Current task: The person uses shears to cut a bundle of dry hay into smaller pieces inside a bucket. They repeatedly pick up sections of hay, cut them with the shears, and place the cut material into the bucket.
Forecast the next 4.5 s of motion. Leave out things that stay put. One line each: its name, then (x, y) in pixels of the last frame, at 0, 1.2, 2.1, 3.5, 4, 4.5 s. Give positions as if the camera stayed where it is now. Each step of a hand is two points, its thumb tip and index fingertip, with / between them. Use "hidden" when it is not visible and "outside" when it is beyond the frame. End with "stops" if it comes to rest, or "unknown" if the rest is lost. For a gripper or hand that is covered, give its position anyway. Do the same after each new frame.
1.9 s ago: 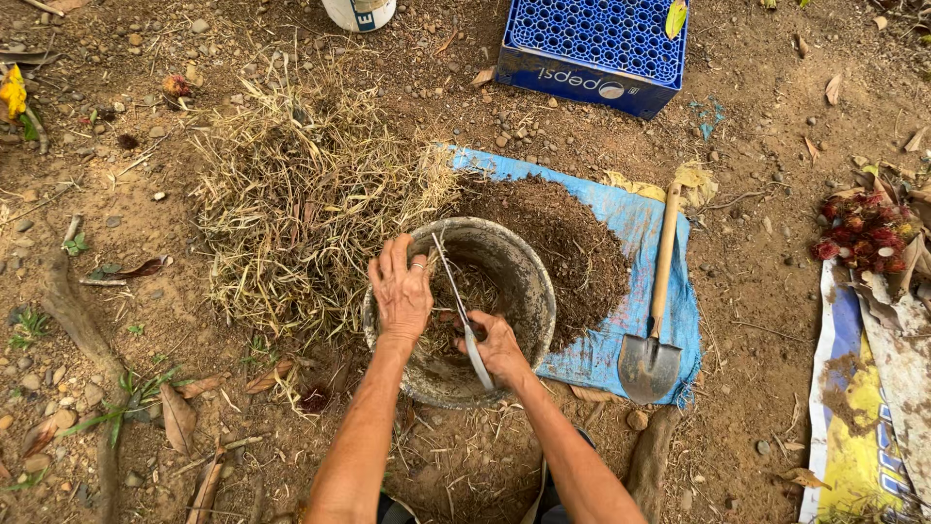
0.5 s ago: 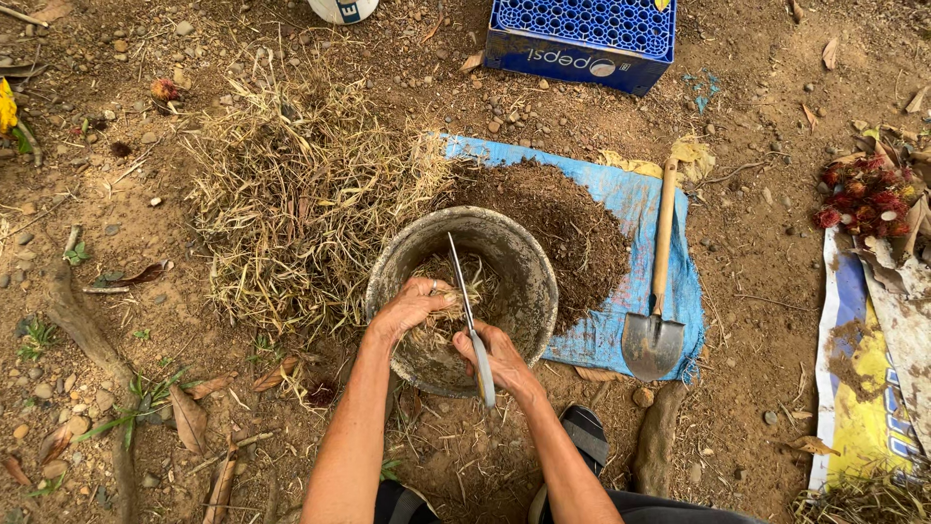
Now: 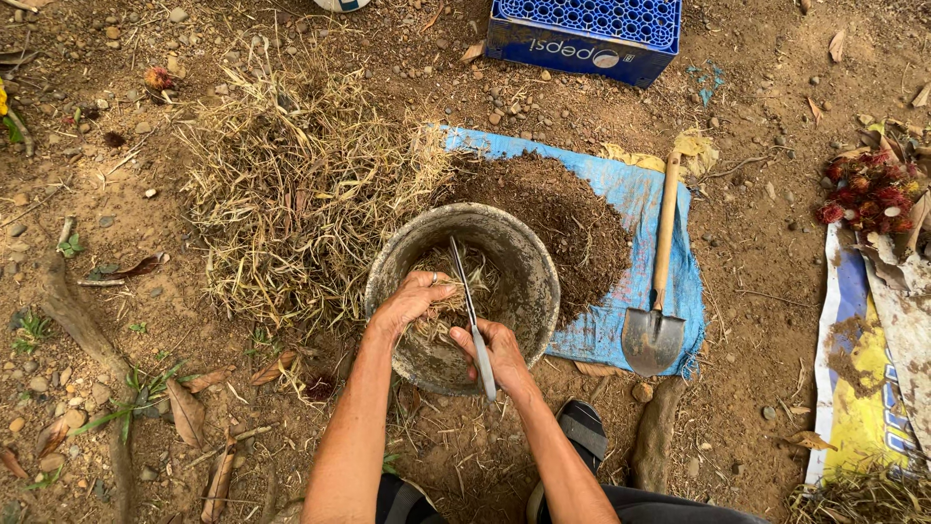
handful of dry hay: (449, 298) (449, 295) (448, 297) (438, 279) (449, 290) (450, 283)
left hand: (452, 289)/(453, 288) (455, 285)/(441, 279) (453, 299)/(448, 290) (432, 280)/(423, 278) (450, 283)/(446, 269) (454, 275)/(451, 272)

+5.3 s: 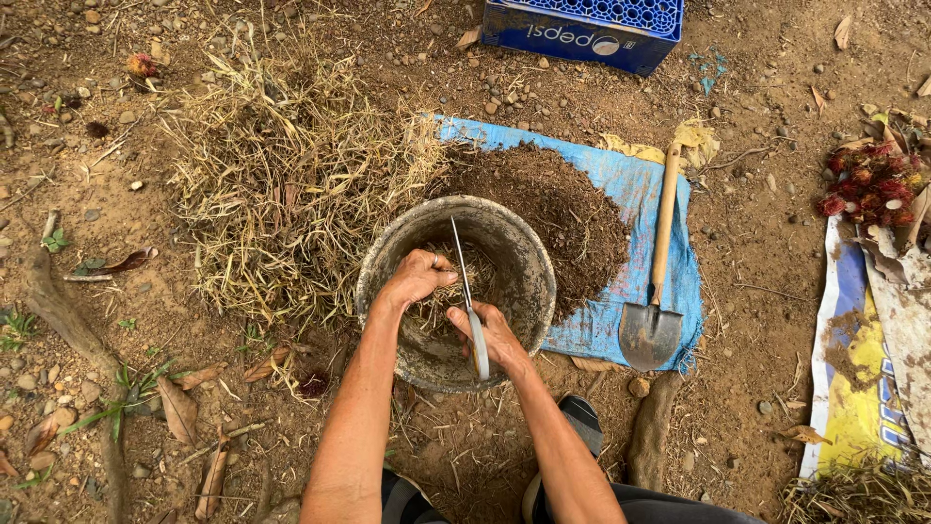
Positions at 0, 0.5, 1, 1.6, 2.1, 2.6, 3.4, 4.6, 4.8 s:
grey-handled shears: (468, 301) (468, 302) (462, 282) (455, 291) (453, 292) stops
handful of dry hay: (447, 284) (443, 273) (419, 235) (420, 252) (432, 270) (432, 272) (431, 276) (422, 254) (421, 249)
left hand: (455, 278)/(456, 270) (450, 262)/(449, 260) (420, 227)/(412, 219) (414, 245)/(417, 238) (439, 261)/(436, 256) (438, 264)/(438, 260) (439, 272)/(438, 269) (425, 244)/(424, 233) (426, 238)/(416, 230)
right hand: (452, 311)/(457, 321) (448, 316)/(456, 324) (442, 295)/(466, 286) (438, 308)/(450, 314) (437, 318)/(455, 294) (435, 317)/(452, 320) (437, 311)/(450, 311) (443, 315)/(449, 320) (442, 321)/(450, 325)

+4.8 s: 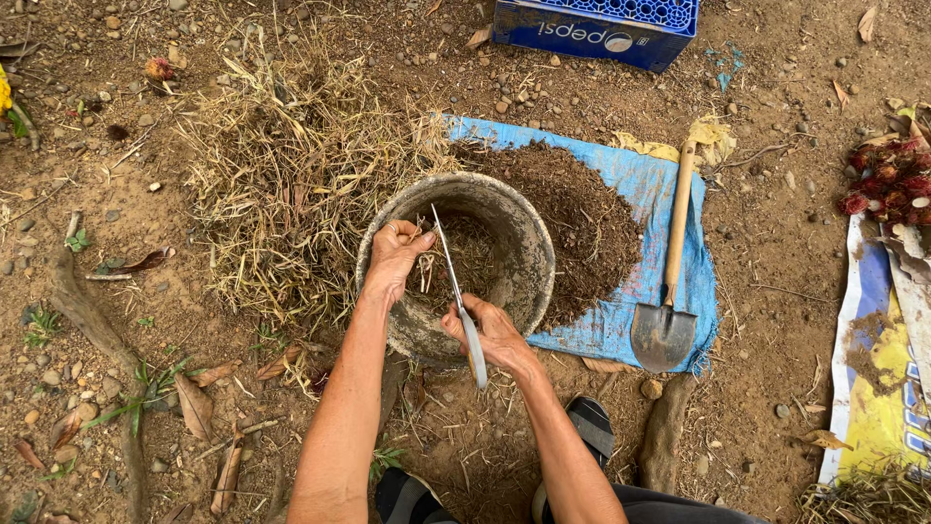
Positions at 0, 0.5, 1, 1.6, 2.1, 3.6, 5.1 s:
handful of dry hay: (426, 249) (436, 261) (434, 271) (438, 265) (438, 275) (418, 262) (430, 248)
left hand: (431, 238)/(422, 230) (431, 254)/(439, 251) (441, 275)/(434, 258) (444, 264)/(445, 265) (444, 269)/(444, 283) (419, 251)/(419, 271) (439, 236)/(444, 259)
right hand: (445, 321)/(454, 324) (444, 318)/(450, 321) (441, 319)/(457, 300) (450, 319)/(456, 324) (448, 315)/(462, 320) (448, 329)/(460, 322) (449, 326)/(452, 312)

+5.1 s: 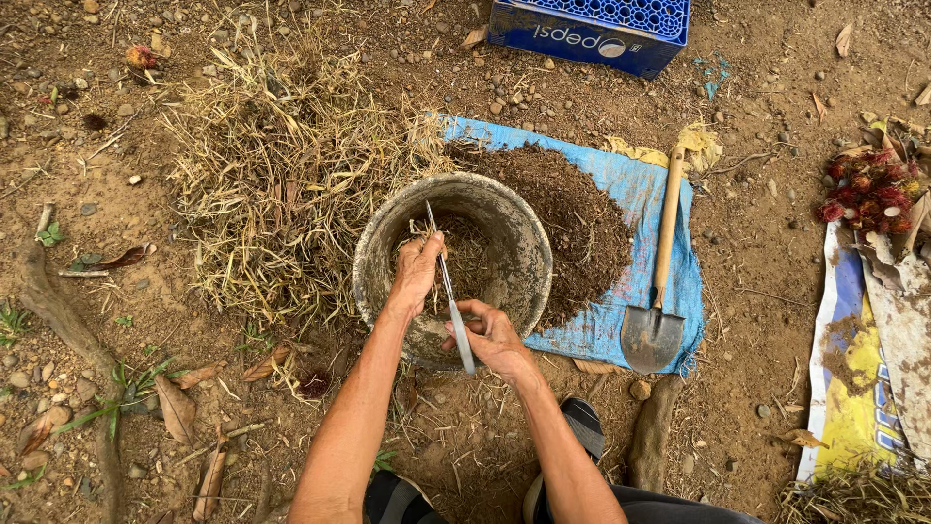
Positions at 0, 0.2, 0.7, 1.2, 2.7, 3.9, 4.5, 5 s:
grey-handled shears: (449, 291) (457, 292) (467, 297) (463, 297) (467, 301) (485, 294) stops
handful of dry hay: (429, 247) (433, 260) (426, 246) (432, 266) (430, 262) (439, 254) (439, 254) (441, 267)
left hand: (438, 236)/(443, 259) (434, 235)/(425, 239) (424, 250)/(426, 238) (440, 265)/(440, 269) (435, 269)/(423, 225) (433, 236)/(433, 221) (441, 246)/(442, 244) (444, 259)/(445, 252)
right hand: (449, 326)/(451, 312) (450, 316)/(449, 318) (460, 330)/(466, 328) (458, 327)/(467, 321) (460, 337)/(468, 333) (479, 309)/(481, 325) stops

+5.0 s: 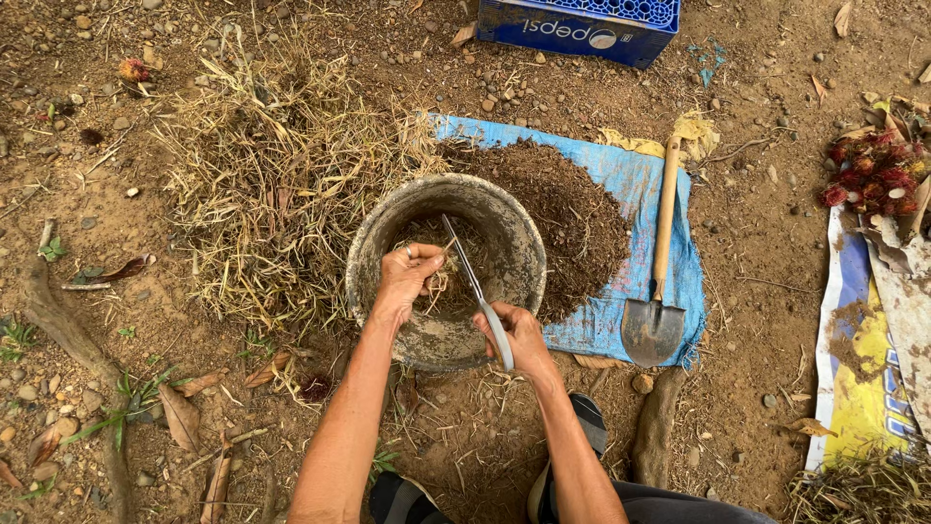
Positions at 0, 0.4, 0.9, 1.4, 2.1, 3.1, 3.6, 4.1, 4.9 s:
handful of dry hay: (436, 269) (425, 253) (440, 265) (424, 243) (434, 247) (426, 251) (441, 266) stops
left hand: (439, 261)/(440, 255) (423, 253)/(418, 243) (438, 259)/(445, 251) (411, 236)/(408, 232) (423, 247)/(416, 247) (413, 247)/(406, 247) (445, 257)/(441, 254) (448, 266)/(447, 261) (449, 262)/(448, 256)

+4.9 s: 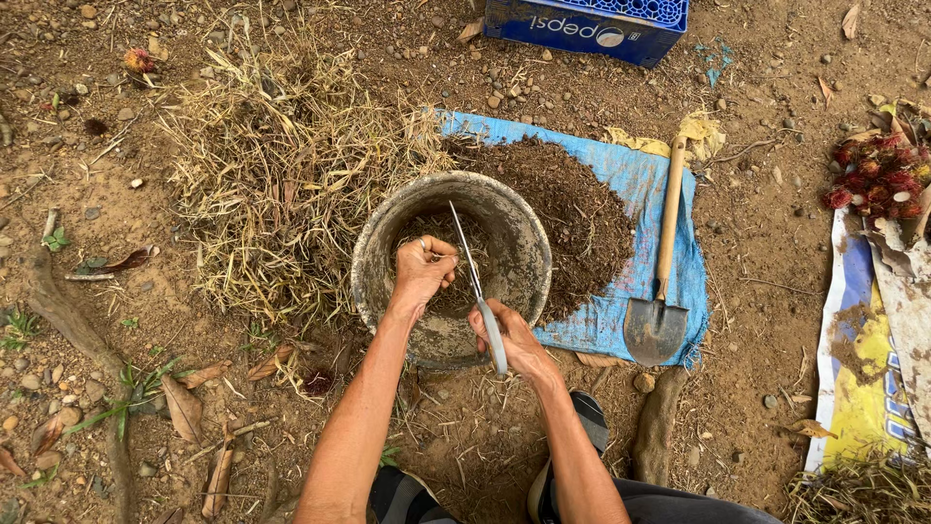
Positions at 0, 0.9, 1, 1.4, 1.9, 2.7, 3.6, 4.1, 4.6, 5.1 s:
grey-handled shears: (479, 293) (479, 298) (474, 300) (483, 293) (475, 294) (477, 295) (475, 293) (484, 290) (462, 291) (447, 294)
handful of dry hay: (448, 261) (437, 245) (436, 247) (457, 265) (449, 254) (445, 250) (459, 257) (431, 233) hidden hidden
left hand: (453, 258)/(453, 253) (427, 239)/(424, 237) (428, 240)/(424, 237) (457, 263)/(459, 252) (444, 248)/(443, 246) (441, 249)/(440, 246) (453, 253)/(450, 251) (432, 231)/(434, 232) (337, 209)/(287, 177) (353, 242)/(320, 235)
right hand: (472, 316)/(470, 322) (480, 317)/(470, 330) (475, 326)/(469, 334) (480, 311)/(474, 323) (472, 319)/(467, 327) (475, 311)/(476, 327) (475, 312)/(474, 325) (475, 306)/(471, 321) (452, 308)/(460, 313) (444, 313)/(451, 312)

